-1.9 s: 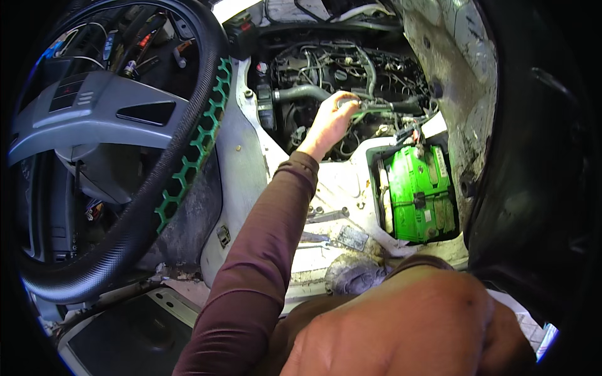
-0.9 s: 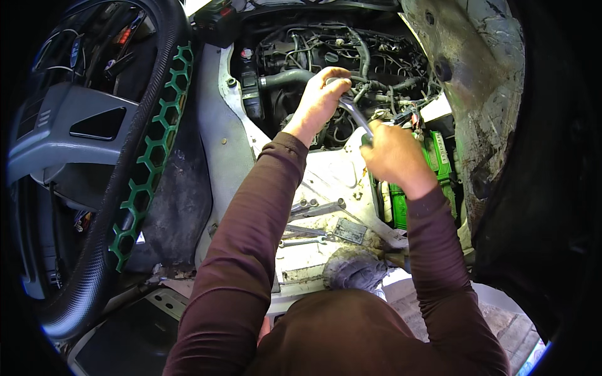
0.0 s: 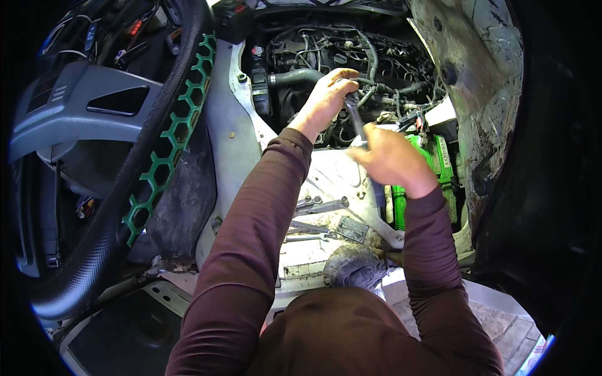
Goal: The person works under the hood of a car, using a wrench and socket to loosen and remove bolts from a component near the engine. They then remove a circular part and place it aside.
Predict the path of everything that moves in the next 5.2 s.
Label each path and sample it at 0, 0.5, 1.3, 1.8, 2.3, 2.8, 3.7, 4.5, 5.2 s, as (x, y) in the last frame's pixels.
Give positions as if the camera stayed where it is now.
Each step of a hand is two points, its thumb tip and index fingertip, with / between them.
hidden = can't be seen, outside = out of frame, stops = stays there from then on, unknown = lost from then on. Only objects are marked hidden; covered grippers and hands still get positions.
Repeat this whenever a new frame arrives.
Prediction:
ratchet wrench with dark handle: (365, 144) (369, 154) (375, 132) (366, 150) (377, 140) (393, 116) (403, 97) (342, 221) (342, 216)
metal socket extension bar: hidden hidden hidden hidden hidden hidden (345, 102) (284, 223) (291, 211)
dark socket: hidden hidden hidden hidden hidden hidden hidden (250, 259) (265, 237)
left hand: (353, 84)/(358, 76) (360, 88)/(368, 83) (350, 87)/(359, 77) (356, 87)/(362, 73) (361, 87)/(366, 74) (368, 93)/(372, 80) (361, 107)/(350, 102) (302, 216)/(295, 209) (262, 163)/(253, 148)
right hand: (371, 139)/(379, 137) (372, 139)/(378, 138) (373, 129)/(375, 126) (365, 138)/(375, 140) (370, 129)/(380, 131) (381, 117)/(380, 115) (393, 103)/(391, 100) (334, 139)/(341, 137) (332, 146)/(335, 140)

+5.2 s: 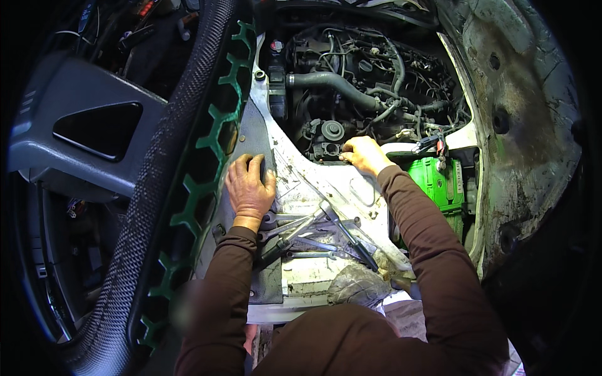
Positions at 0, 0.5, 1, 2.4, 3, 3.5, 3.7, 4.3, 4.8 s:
metal socket extension bar: (296, 232) (296, 232) (296, 232) (296, 232) (296, 232) (296, 232) (296, 232) (292, 235) (260, 218)
dark socket: (267, 257) (267, 257) (267, 257) (267, 257) (267, 257) (267, 257) (267, 257) (247, 273) (277, 240)
left hand: (268, 174)/(259, 157) (267, 173)/(258, 157) (264, 174)/(256, 158) (263, 173)/(256, 159) (262, 174)/(256, 159) (264, 171)/(257, 157) (266, 172)/(256, 159) (306, 234)/(299, 218) (267, 222)/(259, 211)
right hand: (341, 159)/(344, 152) (340, 157)/(343, 151) (341, 157)/(341, 151) (340, 157)/(343, 152) (339, 158)/(343, 152) (348, 158)/(347, 151) (336, 216)/(335, 201) (325, 226)/(329, 205) (317, 240)/(312, 225)

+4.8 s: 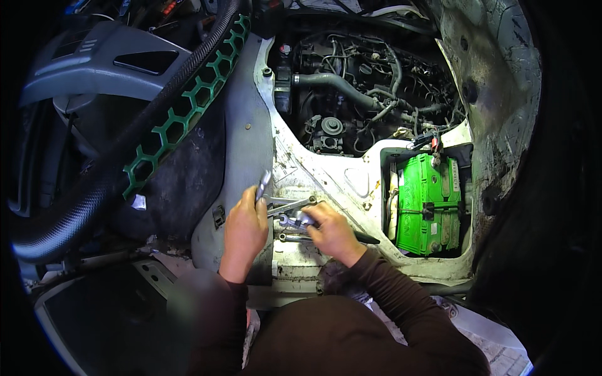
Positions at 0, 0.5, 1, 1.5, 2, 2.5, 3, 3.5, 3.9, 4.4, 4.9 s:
metal socket extension bar: (258, 196) (357, 134) (368, 116) (365, 118) (357, 119) (358, 109) (362, 113) (363, 116) (360, 113) (360, 109) (352, 111)
dark socket: (271, 215) (308, 176) (346, 136) (346, 138) (347, 137) (347, 137) (347, 137) hidden hidden hidden (345, 134)
left hand: (263, 199)/(257, 190) (358, 149)/(357, 129) (274, 162)/(267, 143) (273, 164)/(266, 145) stops
right hand: (311, 225)/(307, 210) (371, 119)/(347, 116) (384, 93)/(366, 105) (387, 88)/(371, 100) (361, 97)/(352, 114) (360, 83)/(351, 105) (364, 88)/(358, 100) (373, 87)/(363, 95) (361, 86)/(355, 93) (371, 86)/(356, 93) (355, 86)/(344, 89)

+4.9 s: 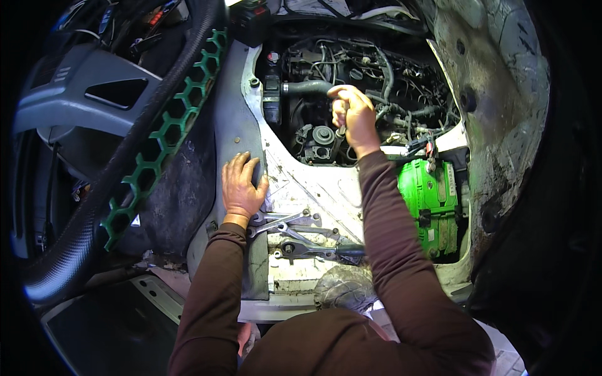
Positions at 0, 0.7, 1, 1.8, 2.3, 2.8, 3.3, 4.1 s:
metal socket extension bar: (343, 120) (358, 122) (348, 123) (349, 123) (350, 124) (345, 128) (349, 130) (408, 155)
dark socket: (337, 146) (337, 146) (337, 147) (339, 147) hidden hidden hidden (361, 152)
left hand: (263, 179)/(256, 161) (263, 177)/(255, 159) (264, 177)/(256, 159) (264, 177)/(256, 159) (280, 170)/(275, 154) (338, 158)/(333, 149) (330, 160)/(328, 150) (337, 156)/(336, 149)
right hand: (346, 94)/(335, 98) (362, 95)/(354, 96) (351, 98)/(343, 101) (344, 99)/(346, 108) (344, 115)/(350, 110) (345, 119)/(347, 111) (349, 117)/(355, 115) (422, 150)/(426, 154)

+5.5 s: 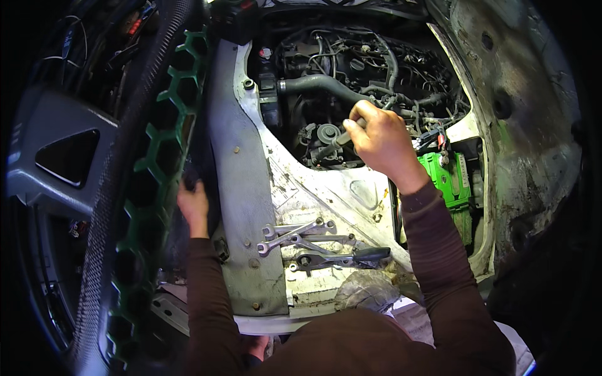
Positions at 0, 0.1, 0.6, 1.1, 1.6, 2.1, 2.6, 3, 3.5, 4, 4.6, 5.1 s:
metal socket extension bar: (352, 133) (336, 127) (315, 125) (323, 123) (322, 123) (324, 122) (323, 123) (324, 117) (330, 118) (392, 107) (321, 196) (319, 204)
dark socket: (325, 152) (315, 149) hidden hidden hidden hidden hidden hidden (317, 139) (363, 142) hidden hidden
left hand: (198, 179)/(189, 174) (238, 173)/(231, 161) (317, 151)/(310, 138) (318, 151)/(311, 140) (322, 150)/(311, 138) (321, 150)/(309, 136) (318, 155)/(308, 141) (306, 155)/(302, 151) (306, 158)/(301, 150) (308, 159)/(305, 150) (315, 156)/(311, 150) (316, 155)/(307, 150)
right hand: (349, 121)/(355, 121) (330, 113)/(340, 115) (306, 87)/(297, 101) (308, 105)/(309, 105) (308, 112)/(308, 110) (309, 113)/(309, 114) (307, 115)/(307, 116) (316, 109)/(324, 105) (352, 92)/(320, 116) (421, 64)/(384, 105) (319, 191)/(326, 205) (309, 203)/(323, 211)

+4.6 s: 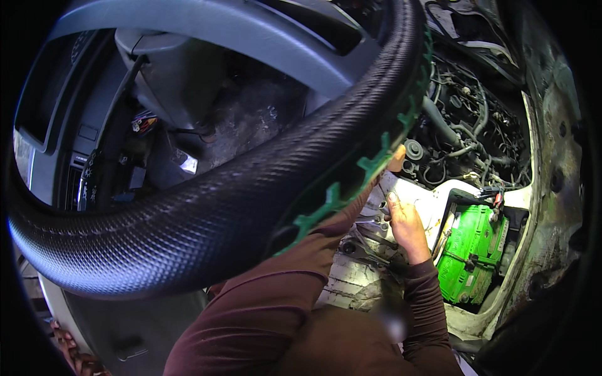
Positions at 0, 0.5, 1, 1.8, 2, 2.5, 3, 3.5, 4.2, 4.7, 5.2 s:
metal socket extension bar: (388, 202) (381, 208) (381, 211) (378, 217) (382, 222) (383, 218) (379, 212) (366, 220) (300, 147) (386, 235) hidden
dark socket: hidden hidden hidden hidden hidden hidden hidden (386, 241) (376, 277) (428, 243) (367, 244)
left hand: (394, 167)/(391, 160) (395, 167)/(389, 159) (397, 168)/(387, 158) (250, 157)/(241, 155) (253, 158)/(245, 158) (270, 160)/(262, 154) (324, 228)/(324, 215) (358, 206)/(370, 207) (322, 139)/(331, 160) (384, 240)/(393, 232) (368, 260)/(368, 233)
right hand: (390, 196)/(387, 212) (375, 203)/(381, 216) (373, 203)/(379, 216) (364, 210)/(376, 217) (367, 212)/(379, 218) (374, 219)/(379, 214) (387, 220)/(384, 212) (379, 243)/(379, 229) (374, 270)/(374, 259) (423, 247)/(425, 230) (383, 248)/(384, 234)

